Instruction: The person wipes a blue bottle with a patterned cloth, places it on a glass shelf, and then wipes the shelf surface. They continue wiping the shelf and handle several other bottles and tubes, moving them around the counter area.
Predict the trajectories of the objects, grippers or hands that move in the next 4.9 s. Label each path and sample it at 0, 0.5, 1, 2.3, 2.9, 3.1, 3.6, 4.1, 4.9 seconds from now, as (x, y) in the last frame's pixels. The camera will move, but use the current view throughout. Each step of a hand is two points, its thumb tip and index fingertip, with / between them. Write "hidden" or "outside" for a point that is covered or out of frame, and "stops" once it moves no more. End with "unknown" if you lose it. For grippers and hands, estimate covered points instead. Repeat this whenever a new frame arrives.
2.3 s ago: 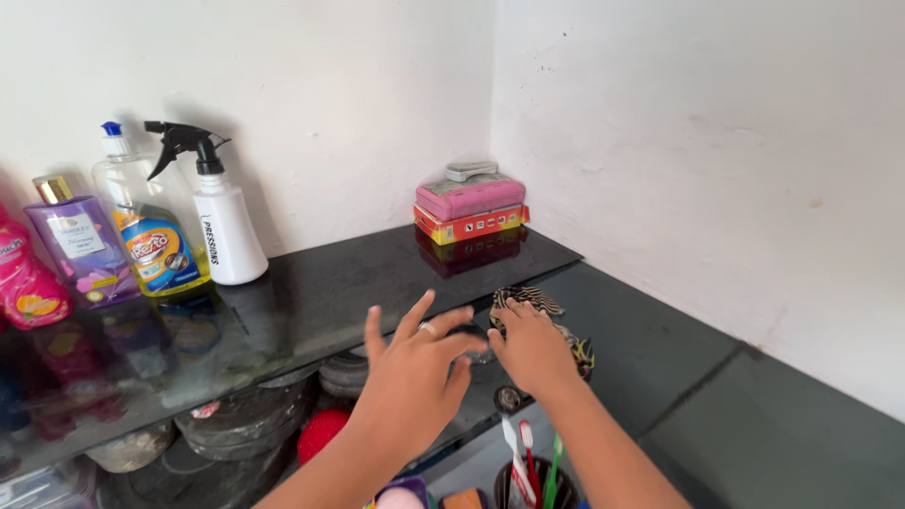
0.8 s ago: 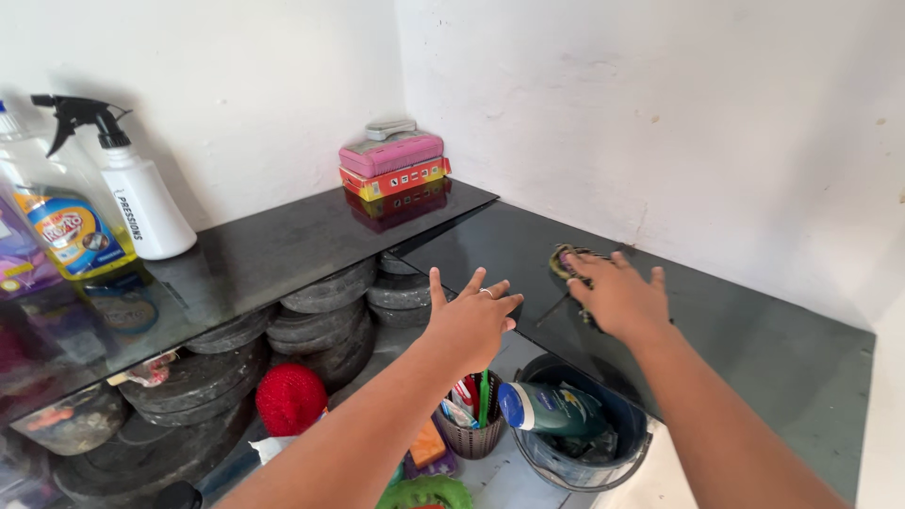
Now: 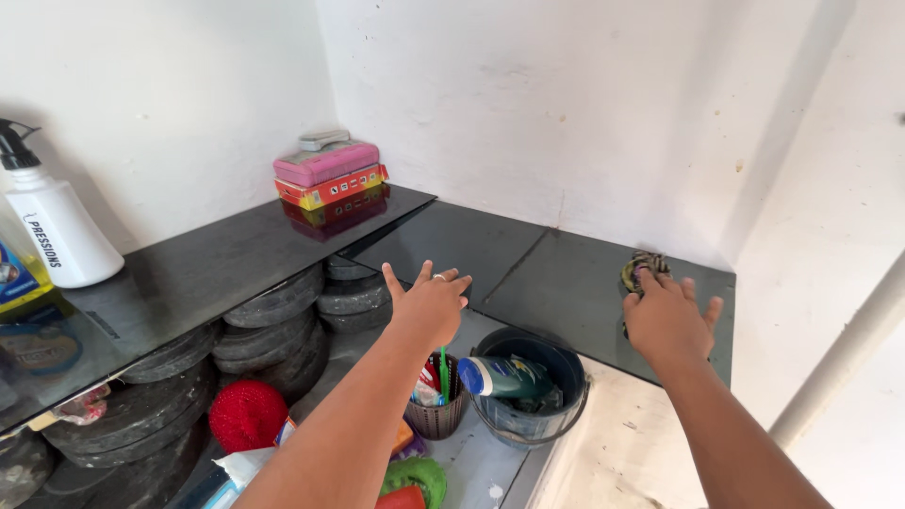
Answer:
black and yellow-green patterned cloth: (645, 280) (594, 287) (444, 239) (370, 215) (213, 285) (226, 286) (91, 356) (112, 345) outside
left hand: (456, 303)/(466, 279) (438, 282)/(432, 261) (306, 259)/(313, 256) (228, 265)/(236, 256) (125, 312)/(121, 295) (59, 341)/(49, 319) outside outside outside
right hand: (633, 294)/(641, 268) (561, 291)/(563, 277) (416, 243)/(414, 238) (341, 216)/(337, 215) (199, 305)/(180, 300) (215, 300)/(201, 287) (45, 403)/(19, 387) (145, 376)/(114, 355) outside

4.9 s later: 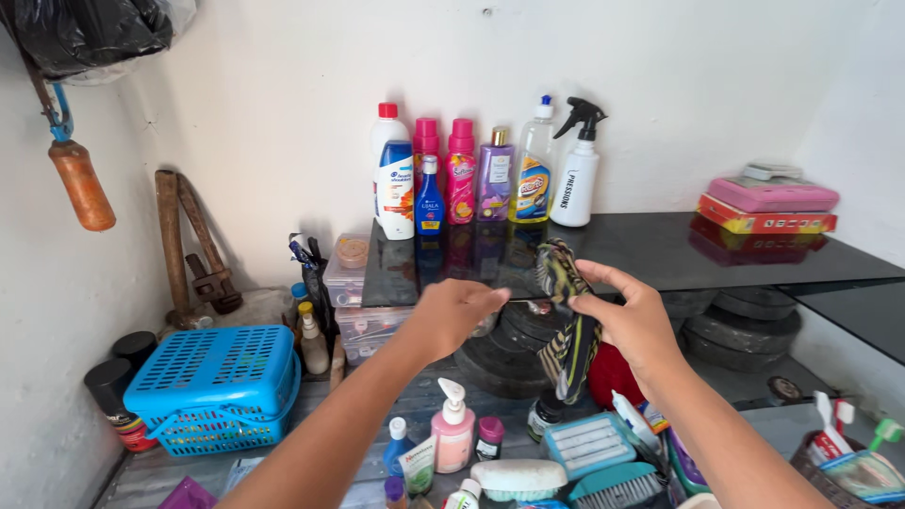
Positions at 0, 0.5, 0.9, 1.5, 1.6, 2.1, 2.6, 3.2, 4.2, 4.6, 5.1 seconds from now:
black and yellow-green patterned cloth: (568, 320) (638, 380) (730, 388) (711, 493) (677, 493) (549, 485) outside outside outside outside outside
left hand: (503, 297)/(490, 306) (625, 300)/(621, 317) (628, 341)/(605, 343) (639, 434)/(610, 393) (578, 426)/(556, 407) (451, 389)/(422, 347) (482, 458)/(470, 447) (441, 411)/(412, 366) outside outside outside
right hand: (577, 304)/(576, 271) (679, 330)/(624, 341) (843, 337)/(793, 338) (666, 426)/(628, 383) (639, 420)/(615, 377) (550, 407)/(539, 403) (529, 390)/(504, 386) (465, 480)/(480, 432) (466, 508)/(469, 507) outside outside

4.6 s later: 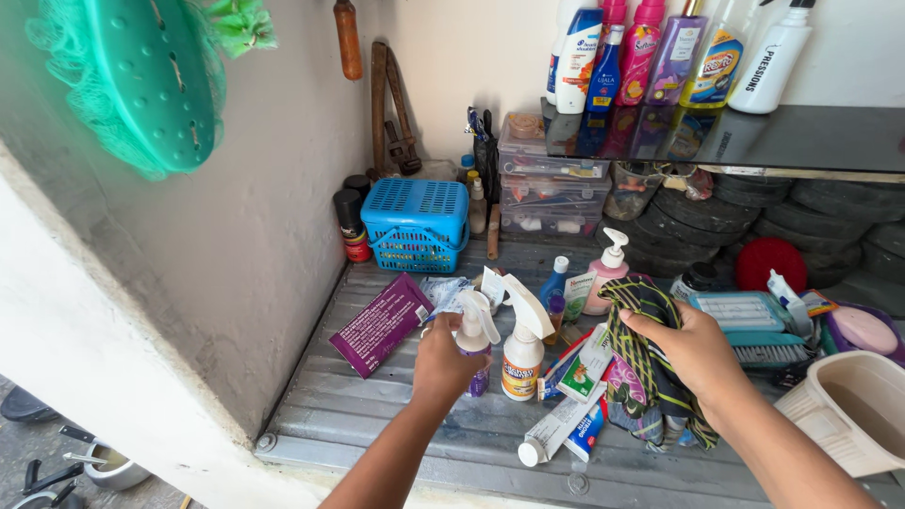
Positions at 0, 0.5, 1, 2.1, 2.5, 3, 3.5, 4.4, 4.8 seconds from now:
black and yellow-green patterned cloth: (648, 359) (656, 376) (648, 362) (637, 329) (595, 308) (558, 272) (511, 229) (455, 236) (447, 227)
purple-label spray bottle with white trigger: (475, 351) (472, 351) (432, 328) (483, 262) (521, 220) (499, 204) (448, 211) (356, 247) (359, 240)
left hand: (488, 361)/(459, 321) (479, 361)/(449, 327) (415, 306)/(425, 291) (493, 250)/(475, 215) (528, 235)/(510, 195) (496, 209)/(471, 176) (449, 211)/(419, 186) (365, 250)/(332, 239) (367, 247)/(339, 238)
right hand: (626, 314)/(622, 318) (629, 333)/(627, 332) (629, 315)/(635, 305) (620, 267)/(616, 282) (567, 254)/(586, 231) (516, 229)/(525, 220) (478, 206)/(482, 194) (416, 208)/(416, 201) (420, 212)/(419, 206)

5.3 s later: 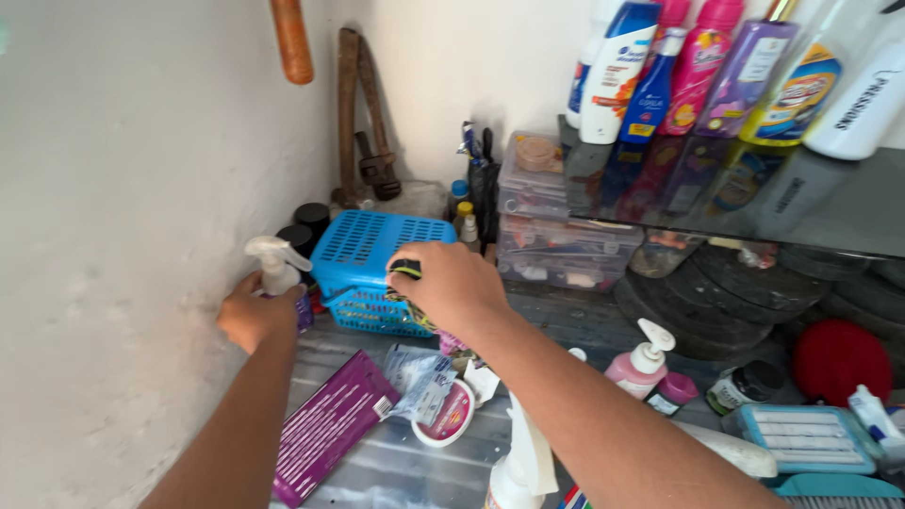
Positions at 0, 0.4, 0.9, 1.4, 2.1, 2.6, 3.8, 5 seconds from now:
black and yellow-green patterned cloth: (424, 304) (433, 309) (457, 298) (495, 322) (759, 503) outside outside (596, 355)
purple-label spray bottle with white trigger: (284, 288) (295, 289) (299, 289) (303, 296) stops
white spray bottle with orange-yellow label: (518, 478) (518, 478) (518, 478) (518, 478) (518, 478) (518, 478) (518, 502) (421, 228)
left hand: (301, 290)/(263, 275) (310, 294)/(276, 282) (302, 281)/(266, 263) (347, 320)/(353, 304) (514, 412)/(525, 399) outside/(520, 450) (553, 481)/(527, 476) (396, 224)/(381, 197)
right hand: (390, 283)/(393, 271) (398, 289)/(401, 276) (402, 287)/(404, 272) (454, 291)/(459, 272) (689, 390)/(697, 356) (718, 463)/(714, 427) (774, 504)/(755, 472) (562, 301)/(562, 296)

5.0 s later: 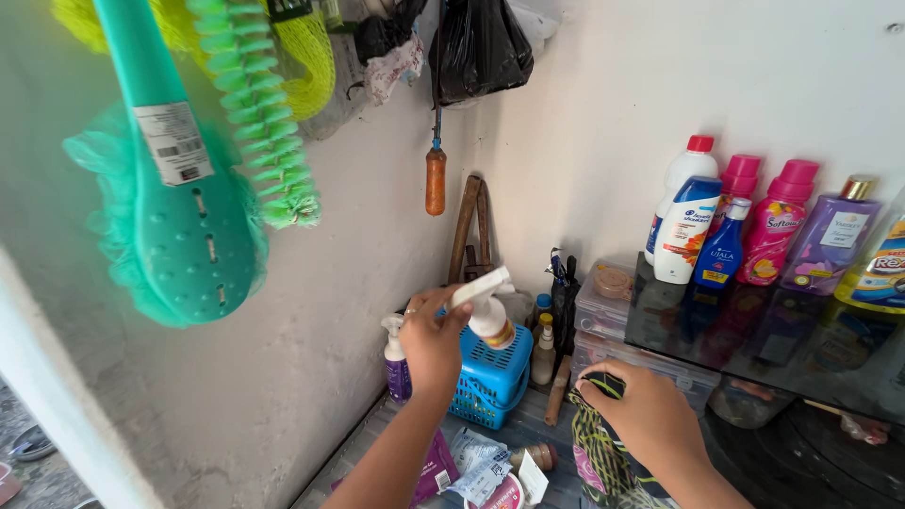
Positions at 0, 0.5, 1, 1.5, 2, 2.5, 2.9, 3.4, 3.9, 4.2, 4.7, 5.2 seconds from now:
black and yellow-green patterned cloth: (605, 441) (574, 402) (555, 350) (565, 335) (575, 338) (575, 337) (574, 335) (570, 333) (567, 332) (564, 330) (561, 319) (570, 341)
white spray bottle with orange-yellow label: (488, 314) (505, 280) (510, 281) (516, 280) (523, 278) (527, 277) (506, 250) stops
left hand: (467, 308)/(461, 289) (491, 270)/(479, 257) (503, 267)/(493, 256) (513, 258)/(502, 251) (525, 254)/(517, 250) (532, 257)/(524, 256) (503, 236)/(495, 235) (510, 236)/(497, 233) (509, 247)/(487, 232) (510, 258)/(497, 251) (520, 267)/(514, 262) (534, 301)/(535, 284)
right hand: (581, 389)/(586, 387) (545, 352)/(549, 346) (540, 309)/(543, 303) (547, 294)/(551, 291) (556, 299)/(559, 295) (554, 301)/(559, 297) (554, 298)/(558, 296) (550, 298)/(555, 296) (546, 299)/(552, 298) (542, 293)/(546, 290) (546, 275)/(549, 269) (547, 284)/(553, 266)

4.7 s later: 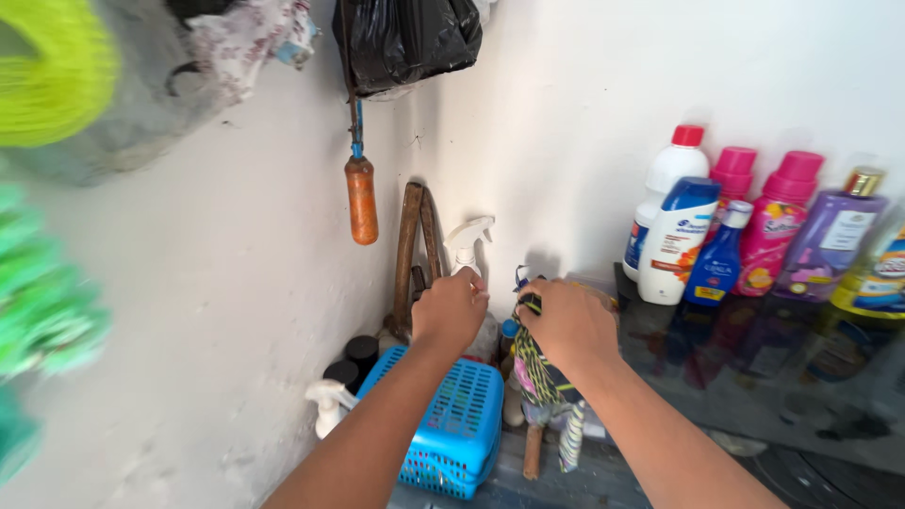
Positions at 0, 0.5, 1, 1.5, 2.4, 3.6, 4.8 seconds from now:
black and yellow-green patterned cloth: (546, 370) (572, 431) outside outside outside outside outside
left hand: (485, 298)/(477, 290) (512, 364)/(512, 336) outside outside outside outside outside
right hand: (521, 312)/(524, 301) (533, 349)/(538, 317) outside outside outside outside outside

